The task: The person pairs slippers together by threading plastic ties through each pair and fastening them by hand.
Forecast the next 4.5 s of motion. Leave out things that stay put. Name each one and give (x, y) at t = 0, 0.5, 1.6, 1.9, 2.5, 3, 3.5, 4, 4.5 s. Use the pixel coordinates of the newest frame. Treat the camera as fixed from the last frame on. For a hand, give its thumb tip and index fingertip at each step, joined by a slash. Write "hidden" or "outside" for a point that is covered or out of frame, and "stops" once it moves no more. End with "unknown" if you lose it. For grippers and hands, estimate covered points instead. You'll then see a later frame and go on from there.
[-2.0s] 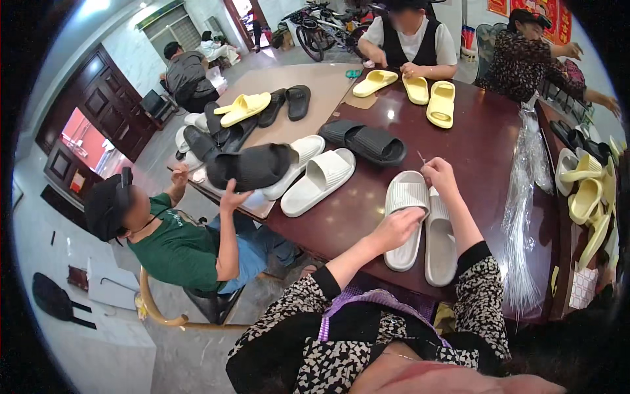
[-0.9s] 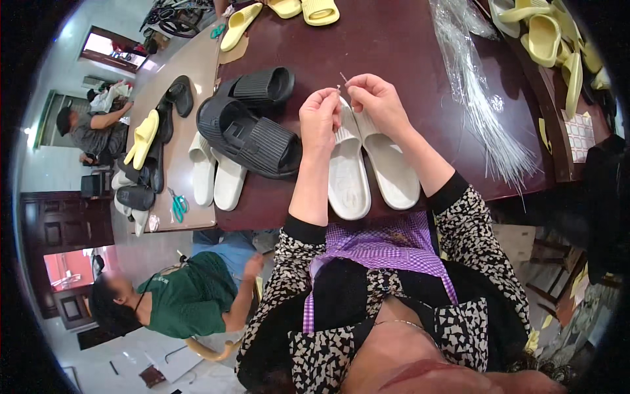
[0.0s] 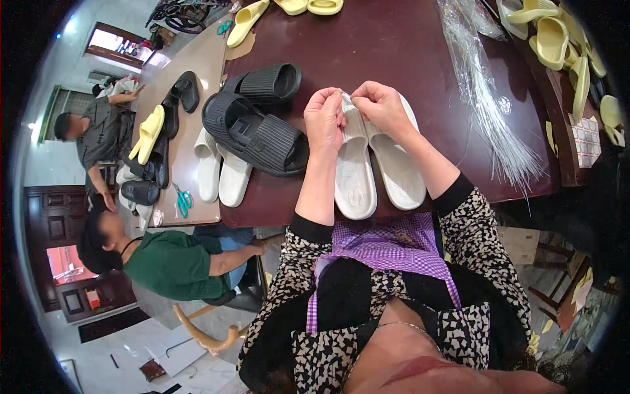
white ribbed slipper: (354, 164) (354, 164) (354, 164) (358, 152) (537, 55) (546, 17) hidden hidden hidden
white ribbed slipper: (398, 161) (398, 161) (398, 161) (401, 132) (556, 33) hidden hidden hidden hidden
left hand: (338, 93)/(338, 92) (338, 96)/(338, 96) (310, 123)/(305, 112) (328, 134)/(324, 124) (338, 129)/(337, 121) (306, 140)/(303, 134) (189, 309)/(161, 246) (197, 320)/(155, 253) (175, 307)/(138, 255)
right hand: (355, 99)/(353, 101) (353, 99)/(353, 101) (387, 146)/(390, 138) (376, 141)/(388, 140) (562, 41)/(563, 41) unknown

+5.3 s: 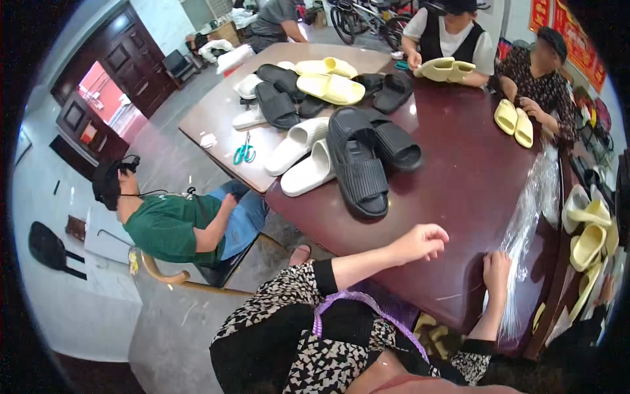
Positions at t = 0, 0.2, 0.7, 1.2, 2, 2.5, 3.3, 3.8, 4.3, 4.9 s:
black ribbed slipper: (352, 143) (352, 143) (352, 143) (352, 143) (352, 143) (352, 143) (364, 140) (348, 153) (408, 213) (418, 209)
black ribbed slipper: (362, 178) (362, 178) (362, 178) (362, 178) (362, 178) (362, 178) (378, 177) (433, 213) (457, 240) (447, 238)
clear plastic tie: hidden hidden (491, 247) (476, 256) (409, 180) (413, 198) hidden hidden hidden (481, 168)
left hand: (441, 242)/(445, 240) (442, 249)/(446, 247) (459, 224)/(461, 224) (483, 228)/(483, 229) (392, 188)/(393, 190) (397, 217)/(399, 213) (357, 140)/(343, 110) (333, 152)/(316, 120) (400, 206)/(418, 180) (463, 229)/(470, 224)
right hand: (490, 254)/(493, 255) (502, 243)/(505, 238) (509, 224)/(510, 222) (493, 231)/(494, 226) (492, 239)/(502, 229) (408, 208)/(403, 205) (390, 207)/(385, 211) (468, 234)/(467, 239) (491, 202)/(488, 208) (499, 185)/(495, 175)

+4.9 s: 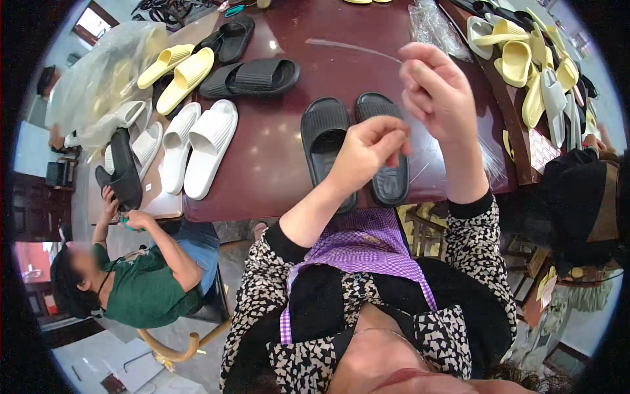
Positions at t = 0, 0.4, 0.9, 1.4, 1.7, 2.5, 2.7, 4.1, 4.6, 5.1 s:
clear plastic tie: (379, 54) (421, 177) (391, 185) (376, 153) (372, 146) (366, 147) (360, 146) (333, 98) (327, 86) (325, 88)
left hand: (402, 137)/(407, 126) (377, 205)/(381, 200) (363, 192)/(362, 189) (365, 162)/(361, 163) (362, 155)/(359, 155) (344, 150)/(346, 145) (343, 152)/(345, 146) (326, 103)/(327, 101) (320, 87)/(322, 88) (320, 87)/(319, 88)
right hand: (417, 63)/(404, 53) (451, 143)/(450, 131) (417, 153)/(415, 146) (400, 145)/(397, 135) (416, 104)/(416, 99) (359, 83)/(361, 82) (331, 98)/(331, 99) (341, 97)/(337, 95) (338, 94)/(336, 90) (335, 94)/(335, 92)

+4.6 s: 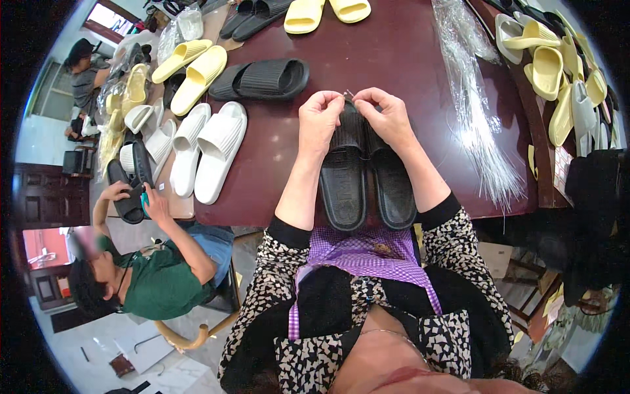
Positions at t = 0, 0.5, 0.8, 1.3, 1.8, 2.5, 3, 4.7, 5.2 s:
clear plastic tie: (348, 95) (346, 96) (346, 97) (345, 98) (347, 100) (352, 104) (387, 108) hidden hidden
black ribbed slipper: (272, 79) (272, 79) (272, 79) (272, 79) (272, 79) (272, 79) (272, 79) (272, 79) (271, 103)
black ribbed slipper: (227, 83) (227, 83) (227, 83) (227, 83) (227, 83) (227, 83) (227, 83) (227, 83) (218, 115)
left hand: (342, 96)/(343, 96) (342, 96)/(341, 96) (341, 96)/(340, 97) (342, 96)/(341, 97) (340, 98)/(340, 98) (347, 103)/(347, 101) (310, 108)/(308, 101) (300, 121)/(295, 115) (289, 96)/(255, 81)
right hand: (359, 103)/(356, 99) (356, 102)/(356, 101) (355, 103)/(355, 101) (356, 104)/(355, 102) (355, 105)/(354, 102) (361, 106)/(360, 105) (396, 156)/(398, 150) unknown

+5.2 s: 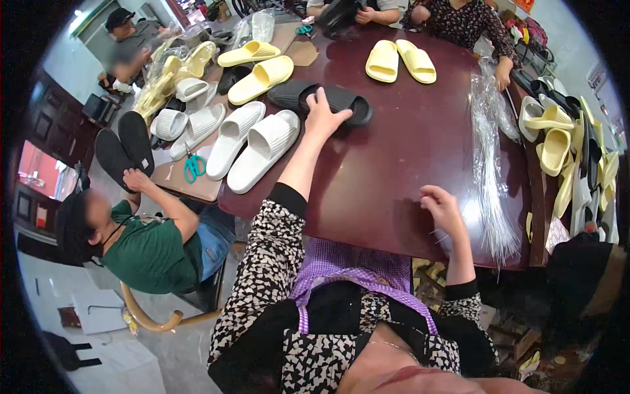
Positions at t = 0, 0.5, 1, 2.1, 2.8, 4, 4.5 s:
black ribbed slipper: (335, 104) (367, 140) (388, 194) (330, 169) (352, 168) stops
black ribbed slipper: (292, 96) (356, 101) (413, 168) (414, 174) (405, 188) stops
clear plastic tie: hidden hidden hidden hidden hidden (487, 194) (450, 168)
left hand: (340, 109)/(314, 86) (347, 160)/(340, 121) (348, 202)/(369, 165) (287, 166)/(290, 160) (361, 129)/(357, 119) (477, 198)/(486, 192) (472, 202)/(472, 202)
right hand: (427, 196)/(425, 187) (439, 190)/(435, 180) (441, 151)/(439, 148) (458, 163)/(459, 154) (463, 169)/(466, 163) (483, 202)/(485, 201) (486, 191)/(493, 166)

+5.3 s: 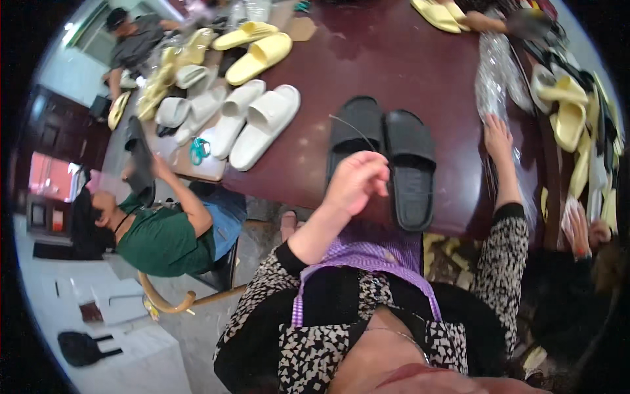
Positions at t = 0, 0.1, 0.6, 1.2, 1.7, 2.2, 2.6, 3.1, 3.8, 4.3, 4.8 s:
clear plastic tie: (366, 140) (358, 141) (359, 138) (432, 156) (405, 218) (395, 217) (396, 161) (393, 154) (385, 152) stops
left hand: (381, 164)/(385, 162) (366, 164)/(370, 163) (363, 160)/(368, 161) (392, 184)/(394, 181) (380, 212)/(384, 206) (375, 201)/(377, 198) (383, 165)/(381, 162) (381, 156)/(378, 154) (372, 151)/(374, 146) (368, 160)/(369, 156) (369, 150)/(370, 145)
right hand: (488, 128)/(488, 114) (485, 127)/(486, 113) (488, 127)/(489, 111) (438, 179)/(435, 170) (425, 226)/(426, 221) (410, 225)/(410, 222) (414, 167)/(410, 161) (433, 141)/(430, 135) (400, 99)/(402, 97) (379, 103)/(379, 103) (370, 102)/(371, 100)

